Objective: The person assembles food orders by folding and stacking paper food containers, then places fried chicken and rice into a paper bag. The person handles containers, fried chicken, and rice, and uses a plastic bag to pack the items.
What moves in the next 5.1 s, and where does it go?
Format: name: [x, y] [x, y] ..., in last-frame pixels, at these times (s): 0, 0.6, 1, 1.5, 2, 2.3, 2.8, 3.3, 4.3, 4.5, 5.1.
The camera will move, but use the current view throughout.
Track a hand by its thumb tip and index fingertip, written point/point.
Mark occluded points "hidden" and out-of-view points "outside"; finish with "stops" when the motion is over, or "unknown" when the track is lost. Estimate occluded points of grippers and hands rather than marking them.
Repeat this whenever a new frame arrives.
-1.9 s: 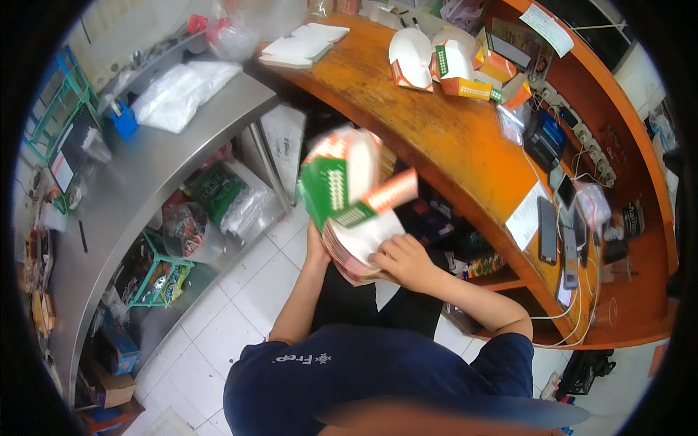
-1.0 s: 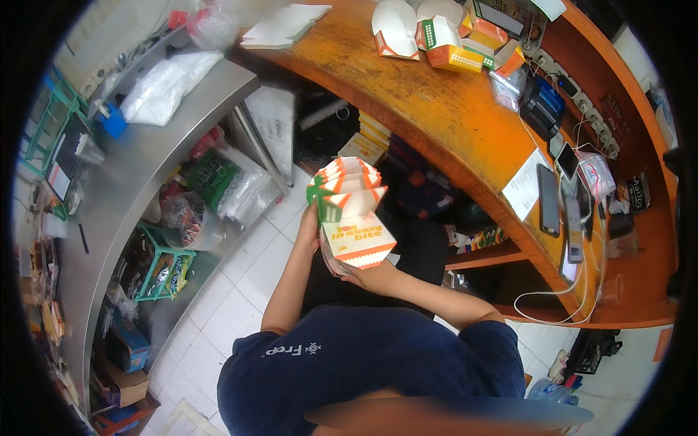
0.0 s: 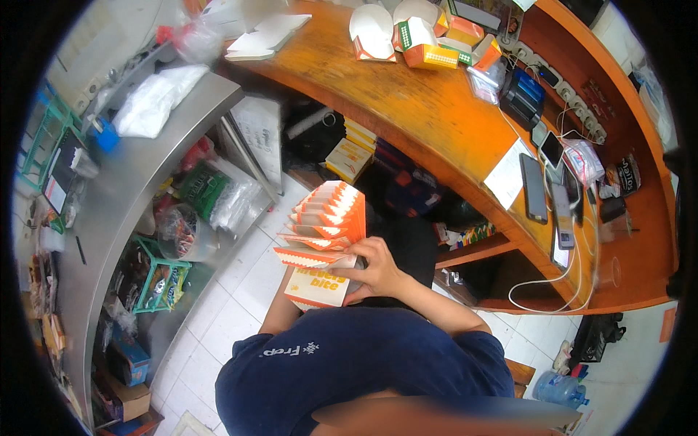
stack of paper food containers: [325, 234] [348, 231] [345, 248] [343, 255] [343, 248] [327, 243] [308, 213] [311, 217] [294, 231] [285, 220] [297, 214]
orange and green paper food container: [424, 46] [424, 46] [424, 46] [424, 46] [424, 46] [424, 46] [377, 88] [334, 221] hidden hidden hidden
orange and green paper food container: [372, 33] [372, 33] [372, 33] [372, 33] [372, 33] [372, 33] [372, 33] [372, 33] [369, 31] [376, 41] [310, 97]
left hand: [316, 227]/[322, 216] [316, 216]/[325, 208] [329, 221]/[345, 214] [325, 233]/[324, 212] [331, 241]/[331, 235] [312, 236]/[318, 232] [285, 208]/[293, 208] [296, 222]/[298, 219] [264, 228]/[277, 221] [257, 220]/[267, 212] [269, 208]/[274, 201]
right hand: [343, 296]/[335, 271] [369, 275]/[359, 247] [366, 250]/[386, 251] [357, 239]/[359, 224] [356, 211]/[355, 206] [370, 111]/[389, 81] [374, 147]/[374, 144] [326, 271]/[332, 250] [344, 26]/[362, 13] [358, 9]/[380, 1] [314, 156]/[302, 145]

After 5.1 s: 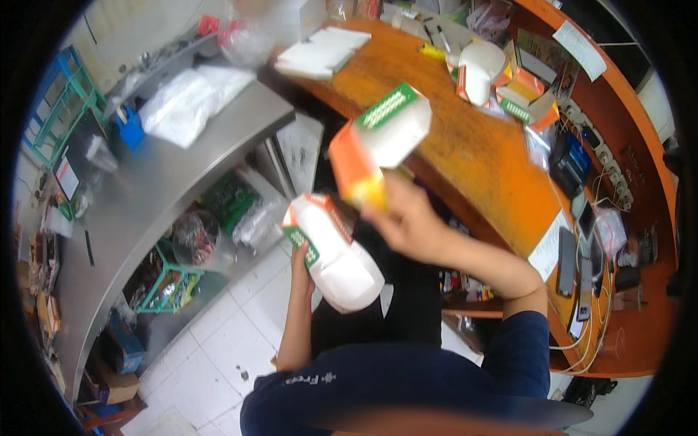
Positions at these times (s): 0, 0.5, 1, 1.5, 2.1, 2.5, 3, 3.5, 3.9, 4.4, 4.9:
stack of paper food containers: [333, 253] [348, 256] [352, 292] [333, 269] [339, 265] [342, 250] [337, 242] [344, 259] [363, 277] [337, 266] [350, 272]
orange and green paper food container: [376, 142] [360, 273] hidden hidden hidden hidden hidden hidden hidden hidden hidden
orange and green paper food container: [479, 72] [479, 72] [479, 72] [479, 72] [486, 99] [388, 95] [341, 263] [358, 280] hidden hidden hidden
orange and green paper food container: hidden hidden hidden hidden [472, 67] [472, 67] [472, 67] [472, 67] [472, 67] [479, 73] [477, 112]
orange and green paper food container: [528, 109] [528, 109] [528, 109] [528, 109] [528, 109] [528, 109] [528, 109] [528, 109] [528, 109] [538, 110] [544, 127]
left hand: [304, 244]/[309, 234] [327, 247]/[329, 236] [331, 278]/[327, 259] [307, 258]/[320, 250] [310, 252]/[327, 247] [316, 238]/[325, 229] [323, 238]/[329, 233] [319, 249]/[329, 235] [340, 269]/[337, 247] [307, 254]/[315, 248] [320, 258]/[325, 248]
right hand: [375, 214]/[365, 201] [357, 336]/[358, 313] [357, 288]/[366, 287] [436, 89]/[454, 70] [489, 71]/[494, 86] [381, 176]/[370, 159] [374, 303]/[354, 295] [366, 303]/[363, 288] [391, 203]/[385, 194] [505, 85]/[506, 81] [493, 146]/[505, 139]

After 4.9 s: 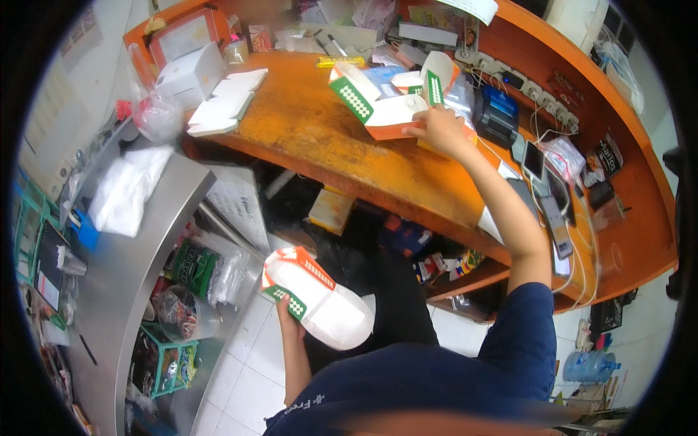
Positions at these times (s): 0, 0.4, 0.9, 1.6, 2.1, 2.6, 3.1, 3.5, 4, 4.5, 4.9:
stack of paper food containers: [318, 298] [327, 307] [327, 306] [325, 287] [322, 287] [342, 322] [303, 307] [306, 305] [313, 303] [316, 283] [324, 289]
orange and green paper food container: [376, 106] [387, 116] [483, 45] [348, 301] [352, 311] hidden hidden hidden hidden hidden hidden
orange and green paper food container: [442, 93] [449, 115] [498, 187] [498, 187] [498, 187] [498, 187] [495, 168] [493, 164] [493, 129] [323, 317] [338, 322]
left hand: [285, 295]/[289, 284] [295, 302]/[302, 291] [294, 301]/[303, 290] [300, 291]/[289, 281] [296, 290]/[293, 278] [318, 318]/[308, 288] [269, 306]/[279, 292] [272, 306]/[279, 292] [279, 300]/[289, 287] [288, 280]/[297, 270] [294, 283]/[298, 273]
right hand: [404, 131]/[416, 119] [398, 145]/[404, 145] [480, 102]/[475, 90] [361, 335]/[351, 322] [351, 353]/[346, 334] [346, 329]/[350, 324] [516, 172]/[512, 169] [502, 134]/[511, 129] [480, 106]/[478, 106] [362, 337]/[345, 331] [348, 362]/[338, 338]

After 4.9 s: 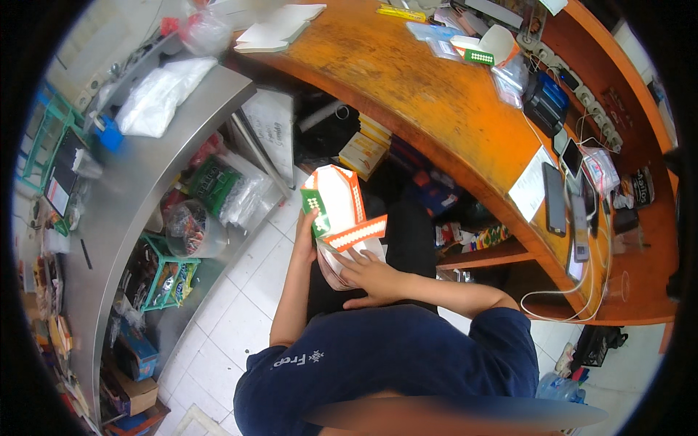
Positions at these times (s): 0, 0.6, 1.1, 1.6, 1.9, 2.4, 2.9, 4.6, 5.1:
stack of paper food containers: [340, 223] [347, 249] [311, 228] [311, 228] [310, 229] [321, 218] [338, 223] [362, 261] [362, 254]
orange and green paper food container: [485, 47] [485, 47] [487, 43] [495, 39] [491, 47] [428, 99] [364, 227] hidden hidden
left hand: [311, 210]/[318, 203] [322, 242]/[321, 220] [280, 224]/[294, 212] [279, 225]/[290, 215] [278, 224]/[288, 212] [289, 220]/[292, 213] [318, 240]/[296, 232] [332, 220]/[333, 223] [348, 262]/[336, 241]
right hand: [347, 301]/[343, 275] [346, 239]/[349, 232] [488, 73]/[492, 61] [496, 65]/[502, 59] [483, 79]/[485, 71] [399, 155]/[404, 150] [345, 280]/[342, 247] [350, 221]/[352, 206] [366, 219]/[356, 197]

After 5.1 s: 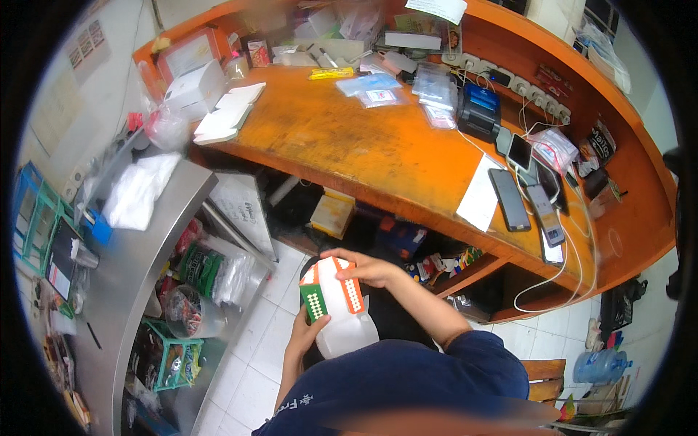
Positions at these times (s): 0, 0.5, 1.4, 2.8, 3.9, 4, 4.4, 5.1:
stack of paper food containers: [336, 305] [322, 300] [365, 75] [364, 73] [364, 73] [364, 73] hidden hidden
white paper receipt: [479, 194] [479, 194] [479, 194] [500, 183] [291, 221] [254, 273] [145, 378] hidden
left hand: [329, 316]/[317, 299] [321, 314]/[298, 282] [345, 297]/[329, 284] [333, 300]/[320, 284] [268, 273]/[297, 274] [259, 290]/[280, 288] [135, 379]/[136, 384] unknown
right hand: [332, 274]/[322, 257] [323, 282]/[315, 265] [356, 110]/[353, 79] [483, 200]/[498, 193] [297, 256]/[295, 246] [280, 301]/[264, 294] [121, 335]/[128, 347] unknown

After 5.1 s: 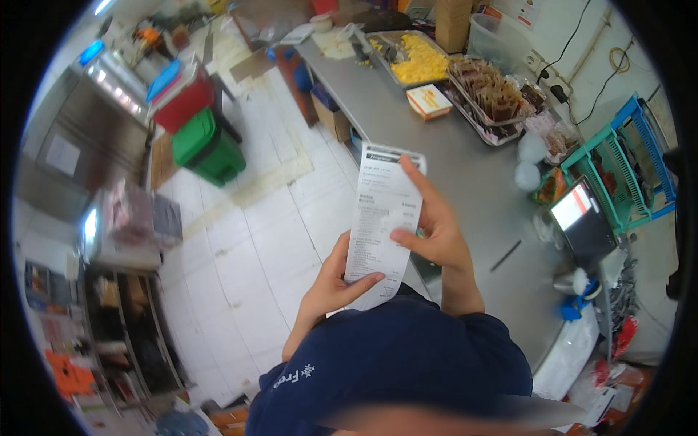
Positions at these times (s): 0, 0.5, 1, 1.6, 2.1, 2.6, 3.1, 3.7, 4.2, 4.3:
white paper receipt: [382, 223] [311, 123] [351, 72] [479, 44] [474, 35] [474, 35] [474, 35] hidden hidden hidden
left hand: [380, 273]/[365, 222] [308, 150]/[297, 120] [335, 85]/[341, 66] [347, 59]/[358, 53] [347, 38]/[346, 37] [319, 56]/[318, 52] [269, 70]/[267, 67] [235, 58]/[235, 56] [203, 58]/[202, 58] [204, 60]/[203, 61]
right hand: [391, 237]/[398, 163] [309, 119]/[317, 64] [345, 63]/[369, 31] [484, 35]/[501, 32] [418, 27]/[426, 23] [345, 40]/[335, 40] [271, 49]/[258, 59] [245, 14]/[244, 15] [244, 0]/[242, 5] [238, 1]/[239, 6]

